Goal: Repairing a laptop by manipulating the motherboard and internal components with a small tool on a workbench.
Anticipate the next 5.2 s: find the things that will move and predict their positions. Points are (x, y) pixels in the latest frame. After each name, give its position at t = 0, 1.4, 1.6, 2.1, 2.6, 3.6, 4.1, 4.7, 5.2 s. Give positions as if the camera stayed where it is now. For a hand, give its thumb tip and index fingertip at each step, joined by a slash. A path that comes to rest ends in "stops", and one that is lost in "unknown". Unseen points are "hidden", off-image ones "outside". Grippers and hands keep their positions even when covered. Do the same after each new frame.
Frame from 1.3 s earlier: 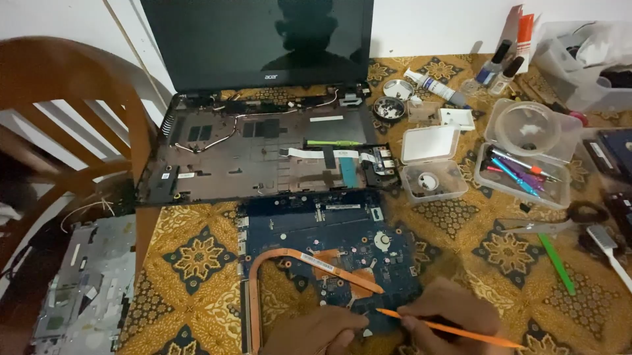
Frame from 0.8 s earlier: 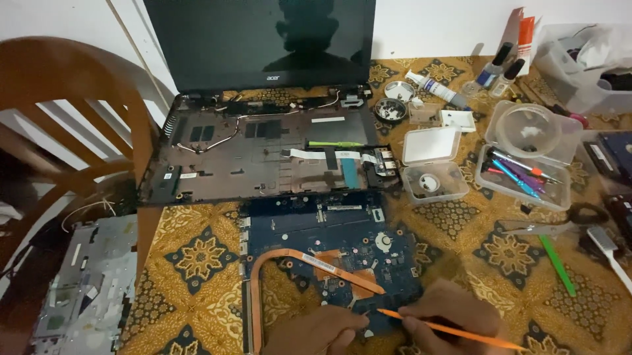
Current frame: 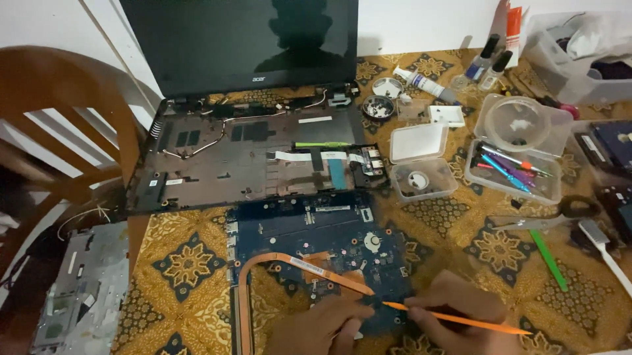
orange plastic spudger: (455, 319) (454, 317) (458, 317) (456, 319) (457, 320) (455, 319) (455, 319) (467, 315) (469, 315)
left hand: (357, 313)/(372, 309) (353, 316)/(371, 309) (354, 330)/(372, 312) (356, 322)/(376, 319) (358, 333)/(378, 320) (360, 326)/(374, 314) (359, 323)/(373, 313) (356, 321)/(372, 308) (374, 319)/(388, 309)
right hand: (408, 303)/(402, 297) (408, 304)/(401, 295) (410, 302)/(402, 295) (406, 303)/(400, 301) (406, 304)/(399, 295) (407, 303)/(402, 298) (408, 305)/(400, 297) (416, 298)/(414, 303) (417, 296)/(412, 299)

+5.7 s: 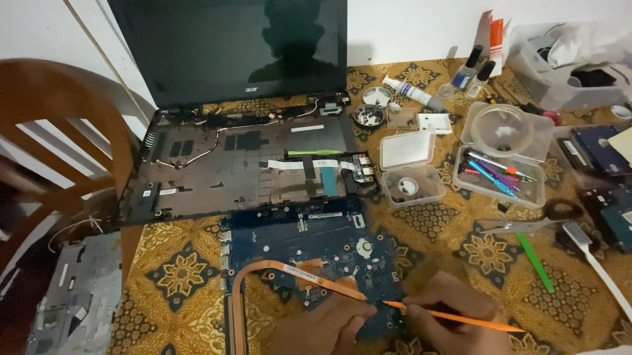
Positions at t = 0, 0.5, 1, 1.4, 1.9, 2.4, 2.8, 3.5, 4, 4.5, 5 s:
orange plastic spudger: (454, 317) (454, 318) (455, 318) (457, 320) (457, 320) (478, 318) (474, 320) (471, 318) (467, 316) (477, 323) outside
left hand: (362, 314)/(375, 308) (359, 312)/(374, 308) (361, 320)/(372, 316) (361, 319)/(376, 317) (361, 317)/(375, 316) (361, 320)/(376, 316) (379, 331)/(393, 324) (372, 335)/(388, 319) (374, 335)/(388, 323) (377, 340)/(391, 320) (378, 331)/(396, 318)
right hand: (403, 303)/(400, 302) (402, 303)/(402, 303) (405, 304)/(402, 311) (407, 303)/(408, 312) (408, 303)/(408, 312) (427, 299)/(423, 307) (426, 302)/(428, 315) (420, 295)/(411, 303) (415, 295)/(410, 301) (430, 304)/(416, 304) (435, 346)/(444, 341)

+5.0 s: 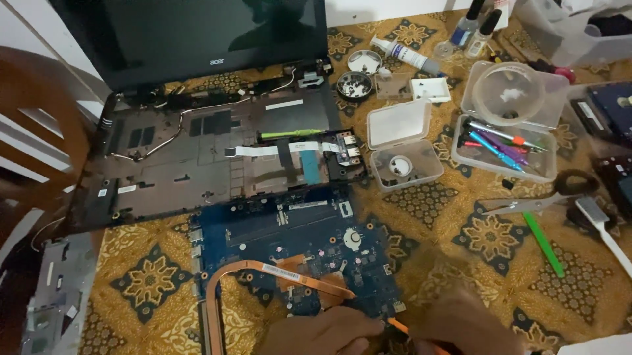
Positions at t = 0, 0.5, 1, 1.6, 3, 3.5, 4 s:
orange plastic spudger: (442, 351) (442, 351) (444, 349) (435, 350) (453, 349) stops
left hand: (365, 337)/(385, 318) (360, 331)/(381, 317) (358, 333)/(379, 322) (347, 343)/(368, 320) (359, 335)/(377, 330) stops
right hand: (431, 332)/(440, 328) (420, 330)/(436, 325) (406, 327)/(440, 332) (421, 335)/(439, 332) (430, 330)/(450, 316) (417, 335)/(446, 349) (419, 327)/(448, 321)

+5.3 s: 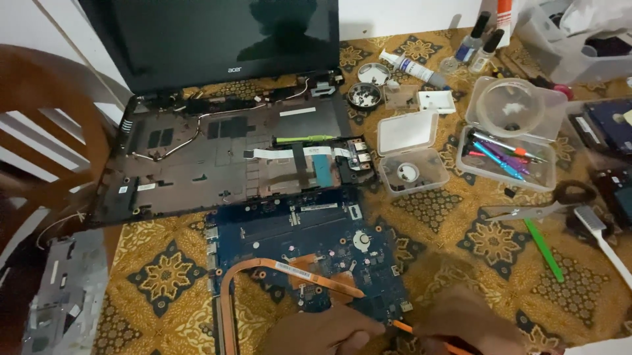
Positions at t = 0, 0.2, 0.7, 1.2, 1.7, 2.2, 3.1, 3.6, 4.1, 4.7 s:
orange plastic spudger: (455, 348) (455, 348) (456, 347) (467, 336) (459, 333) (456, 335) (476, 319) (444, 229) (450, 243) (460, 253)
thin metal tweezers: hidden hidden hidden hidden hidden hidden hidden (307, 270) (327, 278) (349, 288)
left hand: (365, 330)/(381, 326) (368, 330)/(384, 324) (368, 328)/(384, 325) (357, 324)/(376, 319) (369, 302)/(384, 299) (368, 298)/(384, 300) (365, 306)/(383, 300) (342, 251)/(361, 274) (348, 301)/(355, 305) (379, 284)/(391, 275)
right hand: (426, 332)/(436, 332) (434, 333)/(437, 348) (420, 325)/(452, 318) (432, 309)/(414, 300) (416, 322)/(423, 335) (413, 317)/(429, 340) (430, 299)/(420, 292) (413, 264)/(407, 267) (413, 270)/(402, 270) (415, 275)/(411, 281)

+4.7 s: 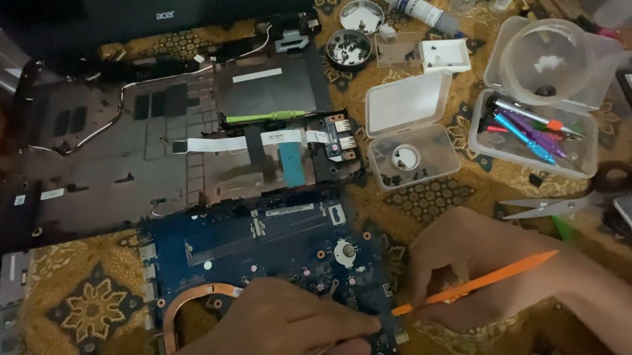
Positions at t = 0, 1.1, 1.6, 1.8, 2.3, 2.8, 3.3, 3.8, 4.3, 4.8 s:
orange plastic spudger: (475, 283) (474, 287) (474, 286) (475, 287) (477, 289) (469, 291) (468, 287) (465, 268) (463, 262) (454, 273)
thin metal tweezers: (322, 349) hidden hidden hidden hidden hidden hidden (294, 314) (294, 311) (285, 309)
left hand: (363, 347)/(381, 322) (369, 349)/(387, 327) outside/(386, 327) (361, 353)/(382, 326) (333, 337)/(325, 354) (329, 321)/(332, 343) (329, 299)/(339, 334) (312, 271)/(308, 331) (313, 266)/(311, 328) (304, 254)/(295, 326)
right hand: (413, 312)/(407, 316) (413, 318)/(407, 321) (409, 319)/(408, 322) (414, 320)/(414, 323) (413, 324)/(421, 328) (408, 328)/(417, 335) (408, 322)/(409, 320) (393, 286)/(387, 296) (395, 273)/(389, 280) (385, 291)/(380, 287)

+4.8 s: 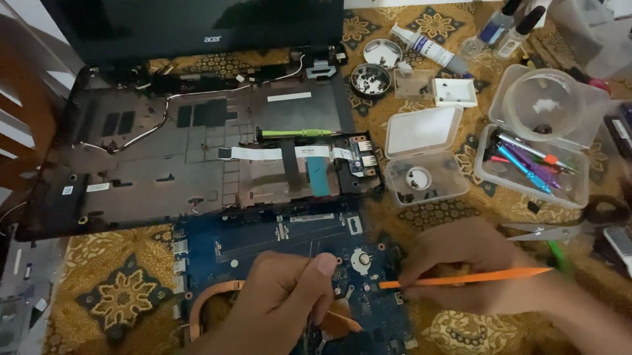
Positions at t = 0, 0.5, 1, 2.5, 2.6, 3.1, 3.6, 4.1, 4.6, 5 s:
orange plastic spudger: (466, 278) (466, 274) (462, 278) (471, 279) (470, 282) (464, 292) (459, 291) (472, 281) (472, 270) (475, 272)
right hand: (403, 292)/(398, 288) (403, 287)/(398, 283) (399, 292)/(397, 290) (410, 292)/(404, 293) (411, 293)/(402, 292) (402, 304)/(403, 308) (399, 303)/(394, 308) (414, 297)/(410, 300) (413, 283)/(405, 287) (415, 288)/(409, 292)

